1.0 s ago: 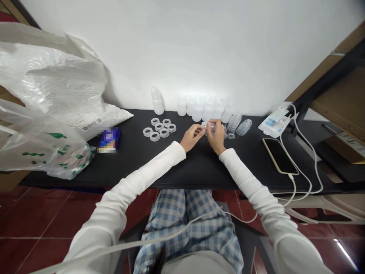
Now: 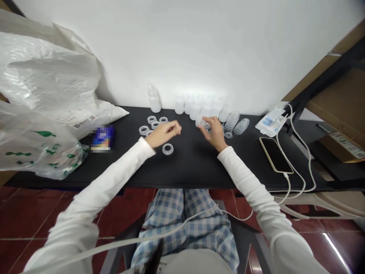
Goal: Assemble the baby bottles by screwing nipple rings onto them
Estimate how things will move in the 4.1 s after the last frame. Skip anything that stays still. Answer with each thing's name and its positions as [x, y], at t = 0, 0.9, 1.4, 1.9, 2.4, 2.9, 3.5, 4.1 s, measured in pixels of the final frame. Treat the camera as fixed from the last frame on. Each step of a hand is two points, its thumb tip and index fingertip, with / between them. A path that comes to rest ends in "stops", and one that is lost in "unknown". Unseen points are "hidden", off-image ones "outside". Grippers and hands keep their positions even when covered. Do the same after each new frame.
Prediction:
clear bottle cap: [206, 125] [207, 125] [203, 127] [197, 130] [201, 129] [234, 116] [246, 120] [242, 119]
translucent screw ring: [200, 122] [199, 124] [196, 127] [190, 130] [193, 128] [189, 130] stops
clear silicone nipple: [204, 124] [204, 125] [199, 127] [194, 130] stops
left hand: [183, 130]/[177, 135] [199, 126]/[196, 129] [195, 127]/[190, 130] [191, 126]/[186, 130] [195, 123]/[191, 130] [187, 122]/[184, 129] stops
right hand: [198, 125]/[200, 118] [202, 121]/[205, 124] [196, 124]/[202, 128] [198, 132]/[191, 134] [195, 129]/[197, 125] [228, 114]/[228, 106] [241, 122]/[248, 115] [239, 114]/[237, 109]

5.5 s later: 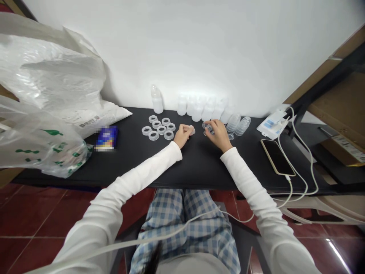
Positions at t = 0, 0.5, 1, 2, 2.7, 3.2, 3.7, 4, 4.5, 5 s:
frosted baby bottle body: [157, 104] [157, 104] [157, 104] [157, 104] [157, 104] [157, 102] [189, 125] [193, 131] [181, 122] [175, 114]
clear bottle cap: [155, 91] [155, 91] [155, 91] [155, 91] [155, 91] [154, 91] [205, 128] [210, 131] [200, 127] [217, 122]
translucent screw ring: [191, 130] [187, 125] hidden hidden [174, 126] stops
translucent screw ring: [156, 95] [156, 95] [156, 95] [156, 95] [156, 95] [156, 94] [200, 127] [205, 131] [194, 125] [187, 113]
clear silicone nipple: hidden hidden hidden hidden hidden hidden [204, 127] [209, 130] [198, 126] [193, 112]
left hand: [193, 127]/[189, 129] [190, 127]/[187, 122] [184, 120]/[186, 116] [176, 120]/[172, 119] [158, 108]/[148, 100] [163, 105]/[154, 99] [187, 126]/[191, 120] [195, 138]/[193, 127] [175, 106]/[178, 119] [167, 103]/[172, 114]
right hand: [206, 128]/[203, 125] [202, 129]/[198, 125] [202, 130]/[197, 125] [204, 137]/[199, 141] [205, 137]/[199, 142] [204, 136]/[198, 141] [210, 125]/[206, 120] [218, 118]/[210, 129] [196, 131]/[197, 125] [212, 123]/[213, 117]

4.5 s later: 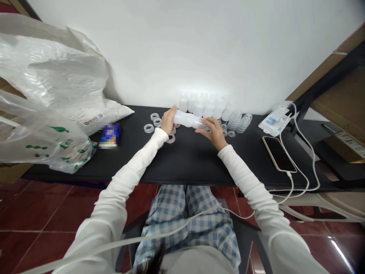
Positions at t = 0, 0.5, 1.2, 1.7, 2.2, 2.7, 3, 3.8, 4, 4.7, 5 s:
frosted baby bottle body: [183, 119] [177, 112] [178, 111] [180, 111] [190, 122] [189, 125] [188, 124] [172, 105] [180, 109] [185, 109] [186, 109]
clear bottle cap: [201, 124] [218, 120] [259, 111] [256, 117] [251, 118] stops
translucent screw ring: [195, 122] [189, 111] [178, 99] [186, 102] [203, 122] [203, 124] [203, 122] [216, 117] [215, 115] [212, 121] [197, 126]
clear silicone nipple: [200, 123] [194, 110] [178, 93] [188, 95] [208, 122] [207, 125] [208, 122] [220, 120] [219, 119] [216, 123] [201, 128]
left hand: [177, 104]/[179, 117] [169, 101]/[174, 112] [179, 118]/[176, 110] [183, 120]/[177, 109] [188, 129]/[192, 120] [188, 133]/[190, 122] [188, 132]/[189, 120] [172, 106]/[169, 105] [183, 113]/[176, 111] [185, 115]/[180, 106] [198, 126]/[199, 122]
right hand: [197, 128]/[199, 122] [213, 120]/[214, 114] [253, 110]/[264, 106] [250, 115]/[258, 107] [203, 125]/[205, 114] [207, 126]/[202, 122] [201, 130]/[204, 114] [213, 120]/[216, 111] [211, 120]/[216, 110] [207, 122]/[212, 118] [198, 129]/[201, 125]

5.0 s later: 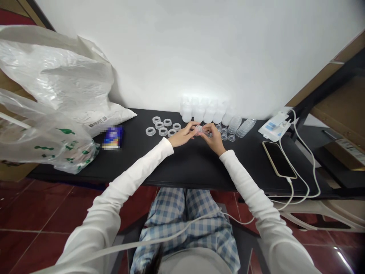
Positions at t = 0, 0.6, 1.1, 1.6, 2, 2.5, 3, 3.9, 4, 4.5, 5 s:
translucent screw ring: [177, 126] [177, 126] [177, 126] [177, 126] [177, 126] [177, 126] [177, 126] [179, 122] [180, 123] [190, 130] [187, 127]
translucent screw ring: [198, 130] [190, 134] [187, 135] [178, 134] [177, 132] [174, 131] stops
clear silicone nipple: [201, 129] [201, 129] [201, 129] [201, 129] [201, 129] [201, 129] [201, 129] [201, 129] [201, 129] [201, 129] [194, 130]
clear silicone nipple: [202, 132] [194, 135] [200, 133] [201, 134] [202, 135] [202, 135] [202, 135] hidden hidden hidden hidden
left hand: [198, 129]/[200, 126] [193, 122]/[191, 134] [190, 138]/[192, 130] [181, 136]/[182, 132] [177, 133]/[180, 129] [177, 133]/[179, 124] [188, 135]/[191, 129] [183, 129]/[183, 122] [186, 131]/[186, 126] [191, 128]/[188, 130] [184, 122]/[185, 128]
right hand: [198, 132]/[202, 129] [195, 136]/[193, 135] [199, 134]/[199, 132] [200, 137]/[195, 137] [195, 145]/[193, 150] [192, 143]/[190, 147] [193, 141]/[192, 146] [196, 138]/[194, 140] [197, 137]/[195, 138] [201, 137]/[200, 133] [196, 132]/[193, 130]

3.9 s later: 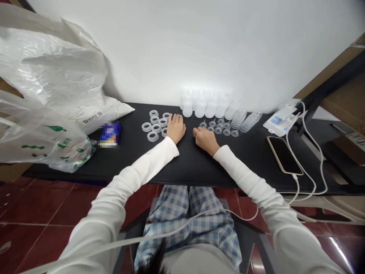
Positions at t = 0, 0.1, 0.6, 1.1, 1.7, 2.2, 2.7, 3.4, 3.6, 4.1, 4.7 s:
translucent screw ring: [179, 116] [180, 118] [192, 126] [188, 123] [191, 125] [192, 126] [190, 125] [195, 127] [196, 127] [195, 128] [193, 130]
clear silicone nipple: [203, 124] [203, 124] [203, 124] [195, 125] [193, 127] [193, 127] [191, 126] [195, 128] [197, 128] [195, 129] [194, 131]
left hand: [184, 124]/[183, 117] [186, 126]/[187, 121] [192, 123]/[189, 125] [184, 116]/[185, 123] [190, 118]/[189, 122] [191, 119]/[189, 125] [187, 120]/[185, 123] [195, 122]/[192, 125] [196, 122]/[193, 125] [198, 126]/[193, 125] [197, 128]/[193, 128]
right hand: [197, 133]/[195, 135] [198, 133]/[196, 134] [203, 132]/[201, 128] [197, 127]/[194, 126] [194, 127]/[195, 125] [196, 126]/[196, 125] [194, 127]/[194, 127] [197, 125]/[198, 125] [196, 125]/[201, 122] [196, 124]/[196, 126] [194, 127]/[197, 129]

